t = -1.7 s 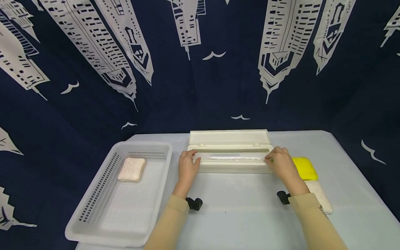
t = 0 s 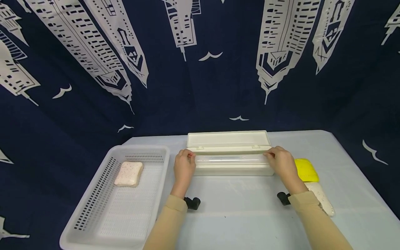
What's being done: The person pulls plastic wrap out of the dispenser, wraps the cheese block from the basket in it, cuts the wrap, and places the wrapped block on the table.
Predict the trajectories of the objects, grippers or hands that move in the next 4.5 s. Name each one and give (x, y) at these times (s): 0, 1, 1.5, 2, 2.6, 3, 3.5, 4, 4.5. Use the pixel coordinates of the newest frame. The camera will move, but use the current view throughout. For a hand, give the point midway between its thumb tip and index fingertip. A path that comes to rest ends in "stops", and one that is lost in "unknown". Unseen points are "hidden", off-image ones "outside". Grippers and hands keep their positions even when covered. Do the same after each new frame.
clear plastic wrap: (231, 159) (229, 140) (231, 130) (232, 129) (232, 156) (234, 183) (234, 204) (233, 201) (231, 201)
left hand: (198, 155) (188, 128) (184, 113) (181, 113) (182, 158) (189, 202) (190, 241) (194, 243) (194, 239)
right hand: (270, 153) (278, 122) (289, 106) (294, 106) (299, 163) (292, 211) (288, 242) (283, 243) (279, 241)

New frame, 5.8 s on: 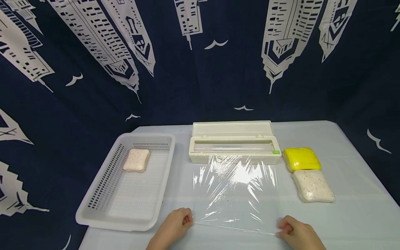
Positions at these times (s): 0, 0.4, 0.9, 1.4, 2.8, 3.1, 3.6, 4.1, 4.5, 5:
left hand: (195, 225) (196, 227) (198, 223) (197, 222) (183, 196) (159, 170) (135, 150) (137, 151) (141, 158) (140, 163)

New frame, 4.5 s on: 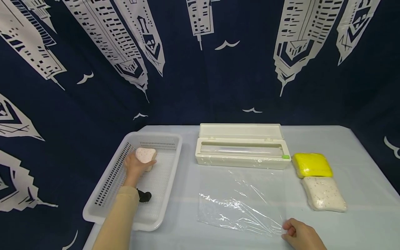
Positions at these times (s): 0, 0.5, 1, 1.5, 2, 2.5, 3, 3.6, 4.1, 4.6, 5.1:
pinkish speckled cheese block: (146, 157) (145, 158) (144, 156) (149, 139) (183, 142) (223, 168) (237, 195) (241, 200) (241, 196) stops
left hand: (148, 157) (147, 162) (145, 159) (150, 144) (180, 146) (221, 170) (236, 194) (241, 199) (240, 196) (235, 195) (212, 210)
right hand: (288, 236) (289, 235) (288, 235) (288, 234) (288, 234) (288, 233) (288, 233) (287, 232) (286, 231) stops

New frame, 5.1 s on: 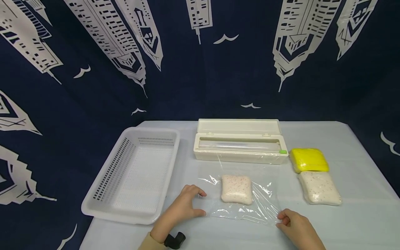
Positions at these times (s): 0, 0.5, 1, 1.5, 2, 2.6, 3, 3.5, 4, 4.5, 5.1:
left hand: (210, 204) (205, 214) (205, 213) (205, 211) (204, 206) (204, 198) (204, 196) (203, 193) (203, 191) (204, 192) (200, 191)
right hand: (282, 222) (281, 222) (282, 224) (283, 228) (283, 228) (283, 212) (283, 205) (281, 199) (279, 198) (278, 199) (284, 197)

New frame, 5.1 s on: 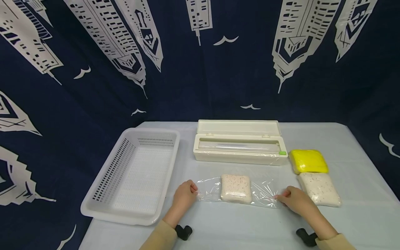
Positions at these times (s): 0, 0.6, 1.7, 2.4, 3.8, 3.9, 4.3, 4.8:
clear plastic wrap: (238, 185) (237, 185) (237, 184) (236, 177) (236, 163) (236, 163) (236, 164) (236, 173)
pinkish speckled cheese block: (236, 188) (236, 188) (236, 188) (236, 179) (235, 163) (236, 163) (236, 164) (236, 175)
left hand: (200, 192) (224, 202) (230, 200) (227, 185) (231, 160) (231, 160) (231, 164) (230, 183)
right hand: (284, 198) (258, 207) (251, 202) (254, 184) (251, 161) (251, 162) (251, 166) (254, 185)

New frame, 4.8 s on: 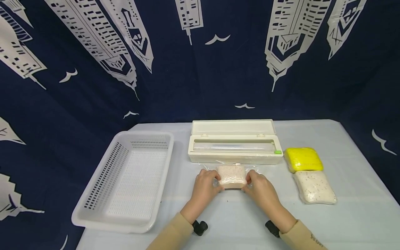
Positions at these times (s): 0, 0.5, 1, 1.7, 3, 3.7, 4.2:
pinkish speckled cheese block: (232, 176) (231, 181) (231, 186) stops
left hand: (226, 184) (224, 192) (224, 194) (200, 157) (196, 156) (195, 159) (191, 153)
right hand: (250, 185) (248, 194) (248, 199) (282, 158) (283, 157) (284, 156) (290, 154)

